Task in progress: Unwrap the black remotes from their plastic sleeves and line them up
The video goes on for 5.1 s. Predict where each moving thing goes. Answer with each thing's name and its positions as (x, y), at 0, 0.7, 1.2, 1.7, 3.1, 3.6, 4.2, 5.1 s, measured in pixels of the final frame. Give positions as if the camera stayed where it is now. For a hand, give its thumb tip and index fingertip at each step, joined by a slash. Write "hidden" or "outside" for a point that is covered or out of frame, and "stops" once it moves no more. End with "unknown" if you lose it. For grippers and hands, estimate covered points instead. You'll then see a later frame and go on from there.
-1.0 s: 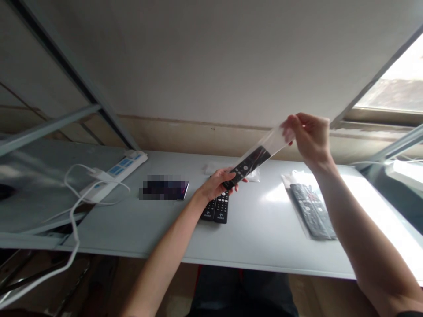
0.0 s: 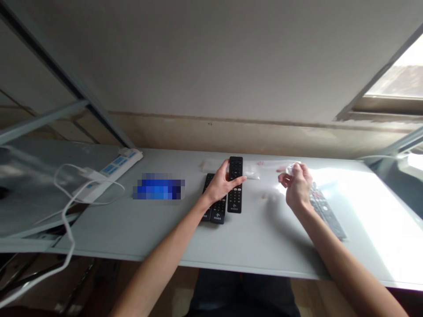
black remote control: (235, 185) (234, 196) (231, 199) (231, 203) (230, 199) stops
clear plastic sleeve: (274, 167) (277, 167) (274, 153) (260, 158) (232, 164) stops
left hand: (248, 180)/(240, 164) (243, 188)/(242, 170) (240, 190)/(242, 181) (246, 197)/(249, 183) (211, 160)/(206, 154) (205, 162)/(209, 157) (212, 166)/(214, 170) (210, 164)/(216, 162)
right hand: (295, 162)/(293, 169) (298, 163)/(297, 169) (303, 162)/(303, 165) (290, 164)/(287, 161) (261, 159)/(265, 160) (257, 165)/(261, 163) (253, 176)/(246, 172) (300, 198)/(306, 186)

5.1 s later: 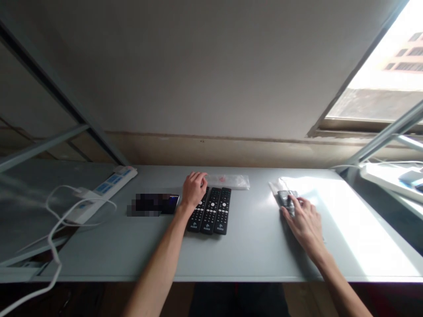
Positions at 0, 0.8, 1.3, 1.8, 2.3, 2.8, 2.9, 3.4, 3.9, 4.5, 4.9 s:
black remote control: (295, 217) (277, 200) (236, 194) (238, 183) (236, 174) (226, 182) (226, 181) (235, 206) (235, 208) (237, 210) (235, 211)
clear plastic sleeve: (291, 209) (271, 190) (230, 189) (231, 182) (231, 175) (280, 156) (281, 158) (251, 165) (240, 169) (232, 177) (232, 176)
left hand: (203, 179)/(209, 177) (213, 177)/(216, 176) (225, 186)/(225, 179) (221, 182)/(218, 180) (217, 181)/(218, 176) (223, 185)/(225, 184) (225, 187)/(225, 179) (243, 209)/(245, 185) (239, 205)/(246, 196) stops
right hand: (285, 207)/(290, 195) (269, 195)/(274, 180) (236, 198)/(234, 184) (251, 181)/(255, 175) (258, 160)/(253, 166) (316, 140)/(301, 136) (313, 151)/(299, 147) (272, 172)/(271, 177) (263, 175)/(260, 174) (256, 178)/(255, 174) (256, 178)/(256, 173)

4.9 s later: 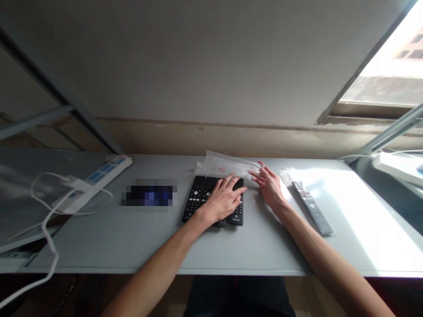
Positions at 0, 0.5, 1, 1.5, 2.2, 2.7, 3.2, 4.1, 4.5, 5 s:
clear plastic sleeve: (233, 165) (230, 166) (226, 168) (224, 171) (223, 172) (226, 172) (226, 172) hidden hidden hidden
black remote control: (312, 208) (312, 208) (312, 208) (312, 208) (312, 208) (309, 209) (310, 202) (231, 172) (229, 173) (223, 167)
clear plastic sleeve: (308, 203) (308, 203) (308, 203) (308, 203) (308, 203) (304, 203) (305, 192) (224, 171) (224, 171) (221, 167)
left hand: (239, 196)/(247, 190) (239, 195)/(242, 192) (221, 178)/(223, 165) (219, 176)/(219, 167) (214, 180)/(215, 171) (214, 178)/(215, 171) (214, 172)/(217, 165) (219, 171)/(218, 170) (216, 170)/(214, 167) (206, 162)/(206, 162)
right hand: (259, 167)/(258, 162) (256, 166)/(257, 160) (245, 158)/(248, 154) (236, 178)/(232, 168) (237, 183)/(232, 173) (287, 186)/(294, 171) (299, 196)/(307, 183) (253, 169)/(250, 182) (251, 171)/(250, 180) (246, 163)/(250, 174)

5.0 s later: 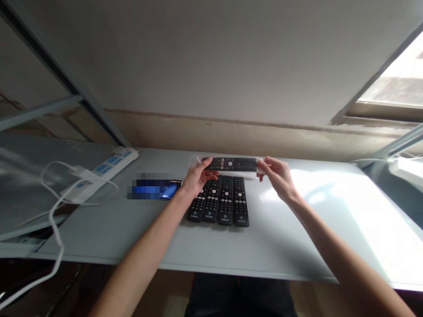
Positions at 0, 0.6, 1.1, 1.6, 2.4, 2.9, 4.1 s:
black remote control: (232, 164) (231, 165) (198, 153) (200, 151) (205, 156) (203, 159) (256, 193)
clear plastic sleeve: (230, 164) (257, 138) (242, 167) (239, 165) (233, 167) (228, 165) (228, 165)
left hand: (214, 158)/(213, 159) (223, 171)/(225, 174) (204, 151)/(200, 158) (207, 152)/(204, 157) (207, 156)/(207, 159) (202, 159)/(209, 158) (235, 187)/(227, 192)
right hand: (256, 160)/(259, 173) (283, 108)/(286, 110) (266, 168)/(276, 159) (258, 163)/(270, 158) (253, 172)/(256, 158) (249, 175)/(239, 167) (252, 181)/(258, 189)

